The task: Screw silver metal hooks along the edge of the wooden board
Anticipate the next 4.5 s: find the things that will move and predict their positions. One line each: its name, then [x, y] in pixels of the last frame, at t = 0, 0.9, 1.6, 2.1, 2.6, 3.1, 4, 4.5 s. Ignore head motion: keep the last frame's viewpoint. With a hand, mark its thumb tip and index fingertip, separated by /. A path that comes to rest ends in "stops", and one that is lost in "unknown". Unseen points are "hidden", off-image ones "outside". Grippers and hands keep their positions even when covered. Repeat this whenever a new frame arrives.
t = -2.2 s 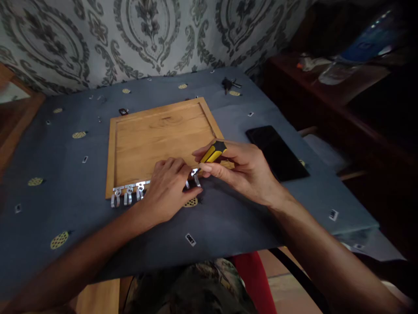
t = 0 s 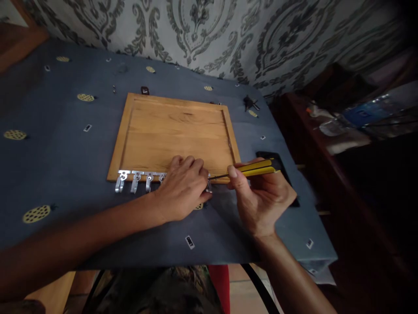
yellow and black screwdriver: [248, 169] [256, 173] [250, 168] [249, 170] [281, 174] [278, 176] [275, 178] [266, 175]
right hand: [224, 168]/[229, 172] [243, 170]/[237, 171] [227, 170]/[231, 158] [227, 175]/[225, 185] [254, 171]/[246, 176] [258, 175]/[254, 174] [256, 180]/[253, 177] [252, 177]/[245, 173]

